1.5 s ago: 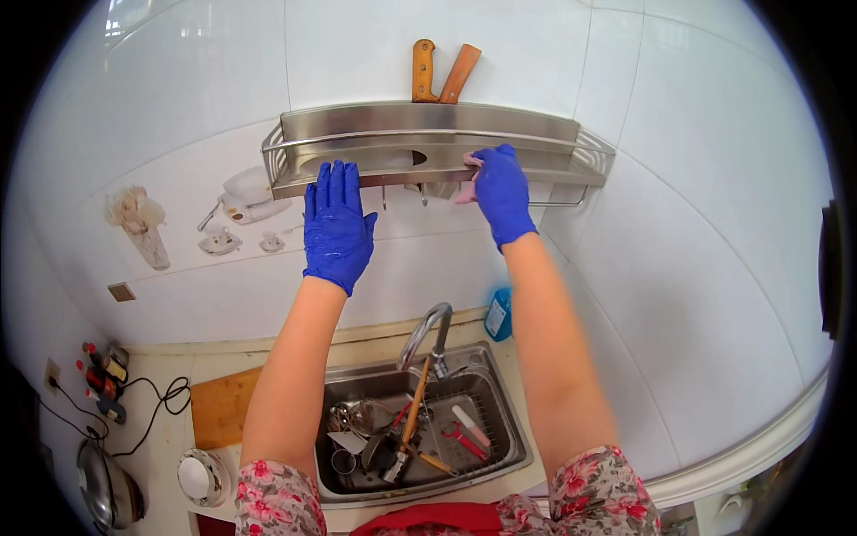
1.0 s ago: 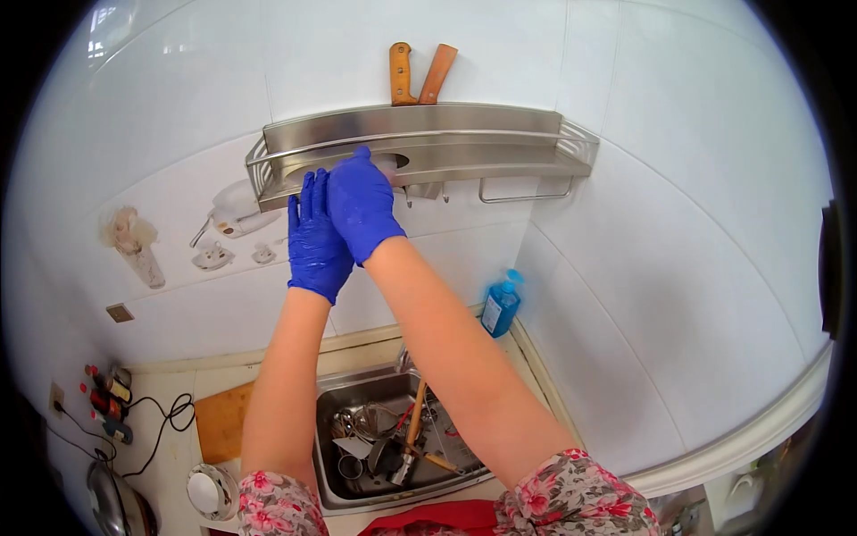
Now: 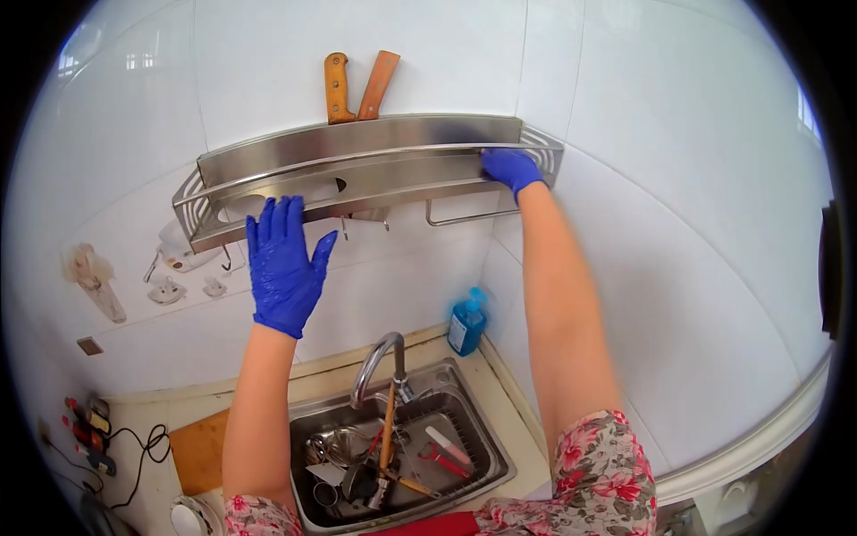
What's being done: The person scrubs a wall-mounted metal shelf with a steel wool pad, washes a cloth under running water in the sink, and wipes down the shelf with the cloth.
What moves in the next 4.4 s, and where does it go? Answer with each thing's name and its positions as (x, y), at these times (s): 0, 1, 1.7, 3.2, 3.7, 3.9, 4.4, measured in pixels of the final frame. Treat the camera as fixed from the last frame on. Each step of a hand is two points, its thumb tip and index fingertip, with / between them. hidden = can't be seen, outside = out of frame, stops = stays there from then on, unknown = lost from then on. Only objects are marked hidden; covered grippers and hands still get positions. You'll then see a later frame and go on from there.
pink cloth: (485, 161) (436, 159) (472, 150) (497, 149) (475, 145) (413, 147) (275, 163)
left hand: (323, 235)/(294, 197) (383, 227)/(364, 182) (382, 230)/(363, 184) (385, 231)/(364, 183) (382, 234)/(362, 183) (368, 237)/(349, 186) (277, 252)/(248, 213)
right hand: (475, 149)/(482, 153) (431, 157)/(437, 163) (464, 151)/(480, 151) (516, 150)/(513, 137) (478, 158)/(478, 141) (421, 164)/(415, 141) (293, 178)/(286, 164)

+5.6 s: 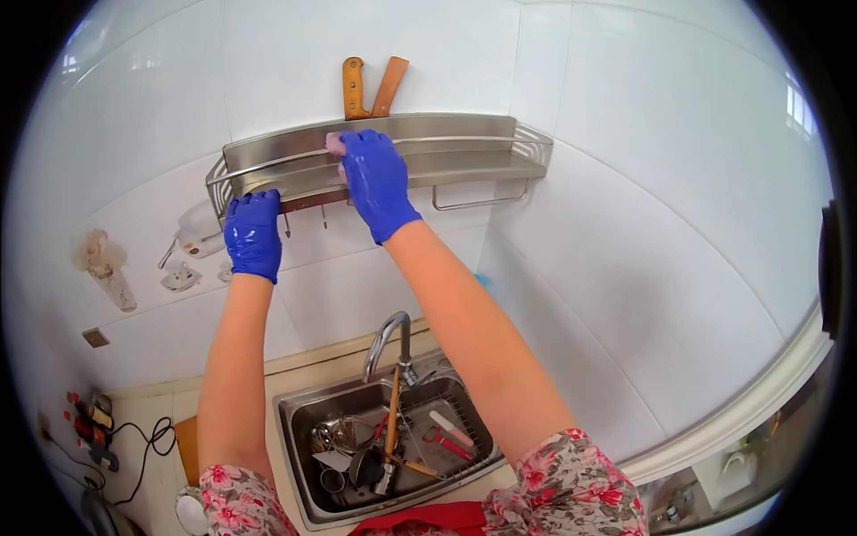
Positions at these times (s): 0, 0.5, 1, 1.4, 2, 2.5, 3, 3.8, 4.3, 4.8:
pink cloth: (337, 149) (376, 152) (530, 178) (520, 104) (542, 128) (524, 226) (515, 238) (516, 150) (519, 148) (538, 137)
left hand: (263, 212)/(274, 193) (264, 212)/(275, 192) (289, 221)/(305, 183) (379, 203)/(372, 167) (371, 205)/(369, 170) (368, 207)/(367, 172) stops
right hand: (349, 159)/(336, 140) (389, 170)/(391, 147) (531, 169)/(535, 164) (526, 108)/(523, 104) (547, 140)/(545, 132) (530, 234)/(526, 214) (516, 247)/(513, 234) (509, 143)/(513, 149) (516, 141)/(523, 138) (538, 131)/(547, 127)

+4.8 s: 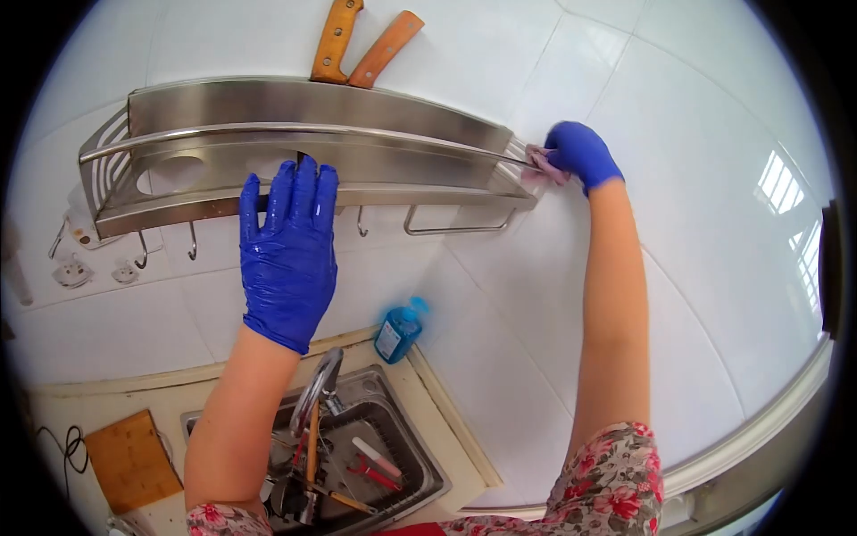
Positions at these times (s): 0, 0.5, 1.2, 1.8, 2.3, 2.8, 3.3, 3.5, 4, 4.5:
pink cloth: (545, 165) (491, 180) (403, 153) (478, 164) (427, 182) (482, 185) (518, 197) (415, 188) (565, 162) (419, 170)
left hand: (316, 224)/(326, 168) (318, 227)/(328, 168) (320, 233)/(329, 168) (317, 235)/(331, 167) (315, 236)/(333, 168) (317, 234)/(331, 167) (313, 240)/(332, 168) (311, 239)/(331, 167) (297, 256)/(314, 169) (222, 269)/(201, 186)
right hand: (548, 159)/(558, 156) (489, 184)/(487, 176) (395, 156)/(399, 166) (471, 159)/(465, 165) (446, 186)/(427, 176) (455, 209)/(482, 182) (503, 212)/(519, 190) (415, 220)/(422, 183) (562, 180)/(566, 166) (428, 195)/(425, 175)

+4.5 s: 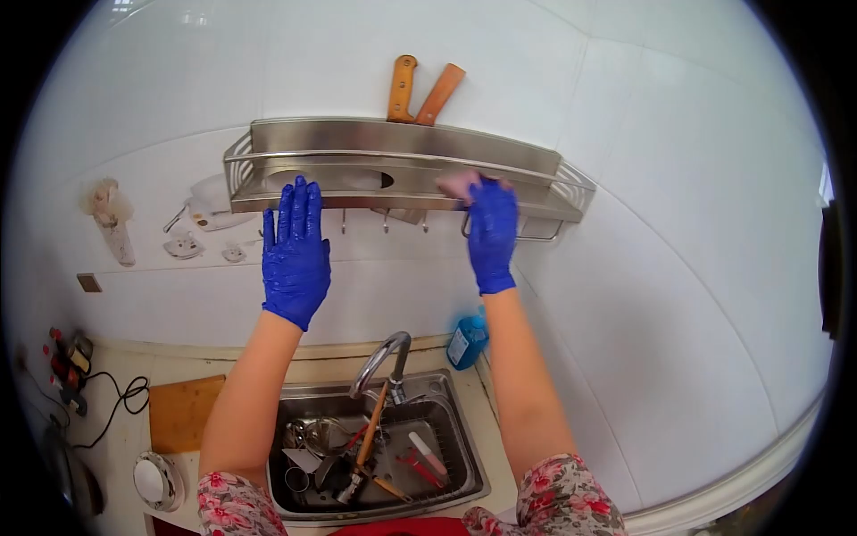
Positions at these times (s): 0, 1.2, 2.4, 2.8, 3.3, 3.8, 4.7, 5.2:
pink cloth: (465, 185) (419, 171) (259, 212) (402, 368) (406, 415) (380, 420) (333, 428) (339, 411)
left hand: (321, 244)/(313, 186) (295, 250)/(287, 190) (271, 275)/(257, 223) (272, 355)/(284, 348) (331, 398)/(354, 398) (351, 431)/(347, 421) (336, 419)/(347, 417) (336, 412)/(348, 413)
right hand: (472, 203)/(469, 188) (410, 166)/(414, 170) (268, 212)/(256, 192) (417, 353)/(414, 339) (413, 405)/(415, 398) (332, 419)/(328, 409) (327, 427)/(322, 418) (329, 411)/(327, 415)

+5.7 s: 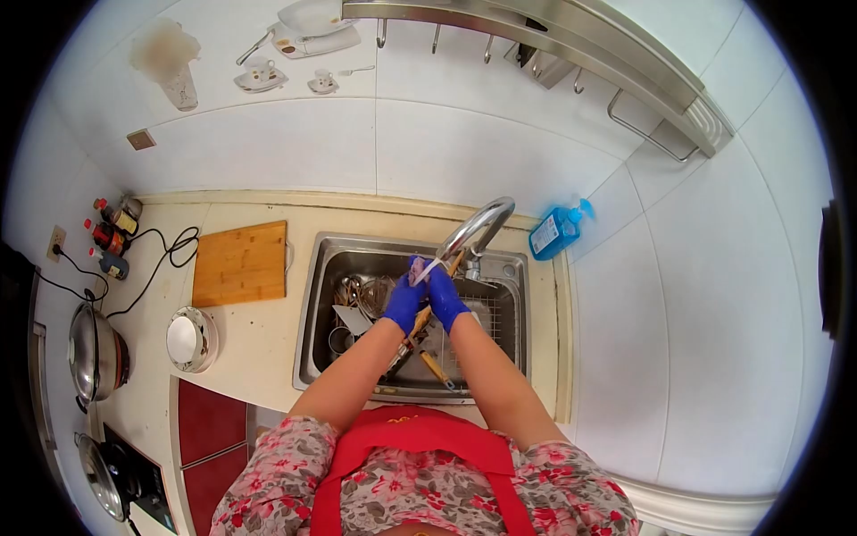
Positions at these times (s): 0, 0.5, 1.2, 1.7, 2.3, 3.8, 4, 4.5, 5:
pink cloth: (418, 272) (415, 273) (419, 304) (411, 291) (405, 293) (412, 290) (413, 283) (400, 288) (413, 293)
left hand: (423, 277)/(426, 273) (419, 274)/(421, 278) (415, 287)/(414, 281) (396, 286)/(389, 283) (401, 266)/(411, 273) (399, 264)/(401, 266) (392, 274)/(390, 274) (393, 271)/(407, 278) (389, 279)/(385, 275)
right hand: (418, 262)/(415, 269) (418, 276)/(415, 264) (417, 274)/(416, 267) (436, 273)/(434, 267) (397, 277)/(398, 278) (430, 267)/(426, 273) (445, 264)/(437, 269) (419, 296)/(412, 290) (427, 270)/(422, 268)

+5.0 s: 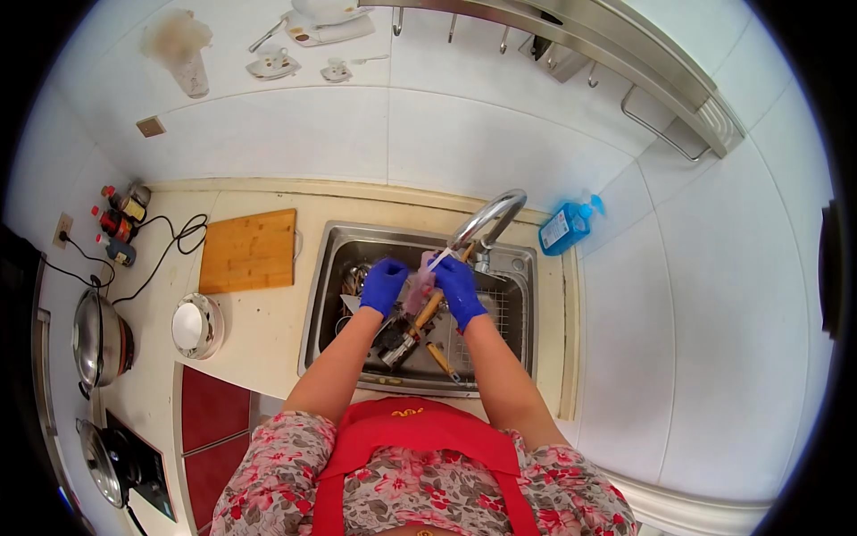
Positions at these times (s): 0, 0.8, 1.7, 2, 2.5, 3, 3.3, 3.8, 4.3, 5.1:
pink cloth: (422, 283) (420, 288) (404, 278) (407, 275) (418, 291) (411, 279) (411, 271) (420, 295) (420, 269) hidden
left hand: (398, 269)/(394, 265) (407, 263)/(412, 266) (384, 247)/(380, 244) (371, 249)/(368, 249) (411, 270)/(421, 272) (416, 271)/(426, 280) (412, 273)/(421, 277) (422, 280)/(428, 286) (417, 271)/(413, 272) (400, 266)/(398, 266)
right hand: (436, 260)/(431, 259) (427, 271)/(426, 271) (433, 270)/(429, 272) (440, 261)/(432, 262) (418, 279)/(417, 278) (409, 273)/(410, 267) (407, 272)/(406, 272) (427, 272)/(420, 276) (466, 269)/(464, 263) (394, 258)/(392, 257)

